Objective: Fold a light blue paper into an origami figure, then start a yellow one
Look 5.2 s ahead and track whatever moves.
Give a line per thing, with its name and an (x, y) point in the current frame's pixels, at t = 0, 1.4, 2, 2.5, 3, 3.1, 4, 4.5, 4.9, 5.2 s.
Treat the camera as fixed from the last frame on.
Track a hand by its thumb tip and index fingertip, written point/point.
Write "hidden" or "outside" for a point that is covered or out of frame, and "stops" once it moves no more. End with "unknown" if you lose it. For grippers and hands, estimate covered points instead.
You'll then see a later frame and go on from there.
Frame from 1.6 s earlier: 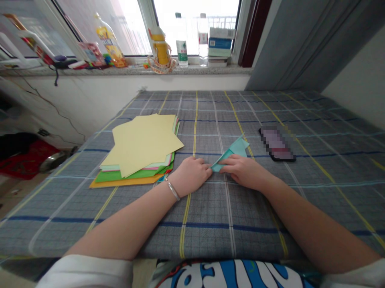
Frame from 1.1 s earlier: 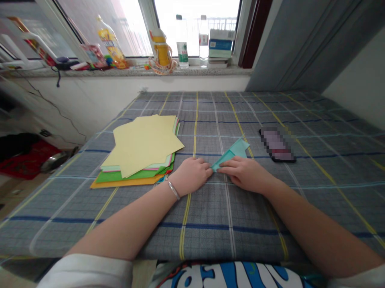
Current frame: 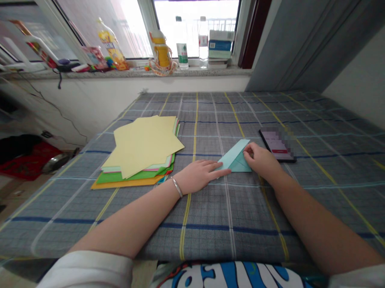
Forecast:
light blue origami paper: (236, 158) (218, 150) (215, 152) (206, 152) stops
left hand: (213, 176)/(228, 171) (216, 178)/(218, 147) (211, 169)/(216, 167) (218, 172)/(217, 172) (216, 180)/(216, 175) (215, 179)/(216, 175) (217, 170)/(214, 172) (214, 170)/(218, 173) (213, 175)/(217, 175) (213, 176)/(220, 175)
right hand: (245, 153)/(244, 152) (225, 168)/(228, 141) (224, 168)/(222, 151) (223, 168)/(216, 151) (224, 178)/(217, 161) (225, 174)/(217, 162) (220, 171)/(224, 171) (221, 170)/(224, 171) (224, 169)/(224, 168) (224, 168)/(223, 170)

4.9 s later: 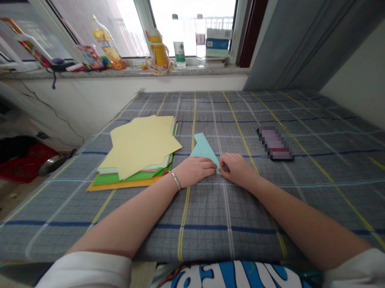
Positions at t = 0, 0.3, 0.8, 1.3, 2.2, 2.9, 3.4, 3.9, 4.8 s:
light blue origami paper: (204, 150) (204, 151) (204, 150) (204, 151) (204, 152) (204, 149) (205, 148) (200, 147) (226, 177)
left hand: (212, 175)/(216, 175) (212, 176)/(218, 175) (211, 175)/(216, 174) (213, 176)/(215, 174) (210, 177)/(209, 175) (214, 168)/(210, 165) (214, 166)/(211, 163) (200, 151)/(187, 135) (220, 191)/(229, 173)
right hand: (222, 168)/(222, 168) (222, 167)/(222, 170) (225, 170)/(219, 175) (229, 173)/(223, 179) (233, 176)/(229, 183) (218, 172)/(223, 167) (216, 170)/(225, 171) (222, 164)/(226, 164) (227, 159)/(218, 153)

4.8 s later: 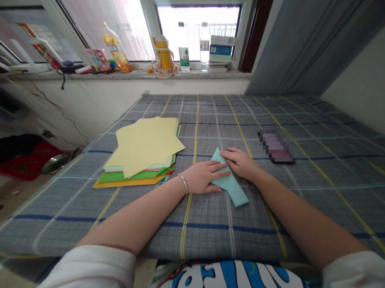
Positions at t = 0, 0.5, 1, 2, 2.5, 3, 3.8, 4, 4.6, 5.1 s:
light blue origami paper: (228, 178) (229, 179) (218, 166) (214, 163) (214, 163) (202, 152) stops
left hand: (222, 191)/(231, 174) (226, 189)/(233, 174) (214, 176)/(220, 160) (211, 170)/(220, 157) (212, 169)/(219, 158) (211, 170)/(221, 167) stops
right hand: (228, 160)/(220, 154) (228, 155)/(218, 150) (227, 166)/(219, 158) (228, 173)/(221, 164) (227, 166)/(220, 159) (230, 161)/(223, 158) (226, 170)/(226, 169) (224, 167)/(225, 167) (225, 166)/(225, 166) (224, 163)/(223, 148)

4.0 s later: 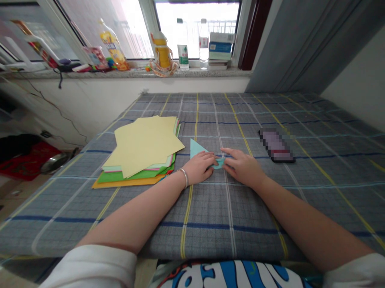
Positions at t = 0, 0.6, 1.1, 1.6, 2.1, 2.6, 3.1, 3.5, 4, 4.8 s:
left hand: (211, 169)/(217, 167) (212, 169)/(217, 168) (212, 169)/(219, 168) (213, 170)/(221, 170) (213, 172)/(217, 170) (212, 173)/(218, 171) (218, 176)/(225, 168) (218, 177)/(226, 171) (217, 173)/(219, 172) (215, 171)/(215, 169)
right hand: (224, 166)/(225, 166) (225, 165)/(225, 165) (225, 162)/(223, 147) (224, 162)/(221, 149) (234, 167)/(225, 152) (234, 162)/(226, 158) (226, 164)/(228, 162) (229, 166)/(229, 161) (233, 166)/(230, 159) (222, 169)/(229, 166)

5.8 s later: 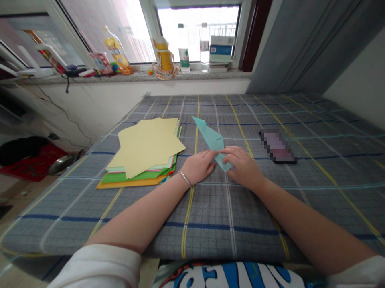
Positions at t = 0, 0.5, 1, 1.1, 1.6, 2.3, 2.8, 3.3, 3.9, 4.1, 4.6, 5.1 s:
light blue origami paper: (213, 141) (221, 153) (228, 150) (228, 150) (228, 150) (227, 151) (227, 151) (227, 151) (226, 153) (225, 154) stops
left hand: (213, 164)/(218, 155) (213, 164)/(222, 158) (216, 173)/(223, 157) (215, 176)/(224, 158) (215, 172)/(222, 159) (215, 176)/(221, 161) (214, 175)/(220, 176) (211, 177)/(213, 179) (207, 179)/(210, 182) (207, 178)/(209, 182) (207, 179)/(215, 178) (206, 178)/(212, 182)
right hand: (229, 166)/(223, 166) (225, 169)/(223, 172) (223, 173)/(222, 175) (224, 173)/(222, 175) (220, 172)/(222, 173) (221, 171)/(224, 172) (223, 169)/(223, 169) (222, 169)/(223, 170) (219, 173)/(219, 164) (221, 172)/(219, 164) (224, 171)/(220, 164) (224, 172)/(221, 162)

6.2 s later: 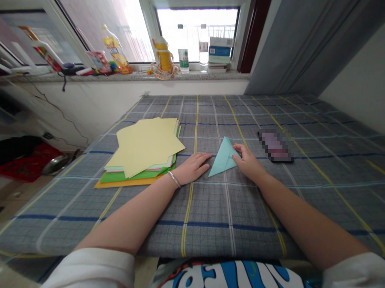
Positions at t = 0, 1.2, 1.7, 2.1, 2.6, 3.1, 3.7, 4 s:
light blue origami paper: (224, 158) (219, 153) (218, 149) (219, 150) (220, 151) (221, 151) (220, 151) (222, 153)
left hand: (209, 166)/(213, 158) (214, 154)/(212, 146) (219, 154)/(217, 142) (221, 151)/(224, 142) (224, 154)/(222, 142) (223, 156)/(222, 141) (211, 155)/(217, 140) (209, 156)/(216, 144)
right hand: (234, 156)/(232, 148) (229, 149)/(229, 144) (221, 155)/(225, 140) (220, 157)/(222, 140) (218, 161)/(221, 139) (219, 163)/(223, 137) (228, 151)/(224, 141) (231, 154)/(227, 142)

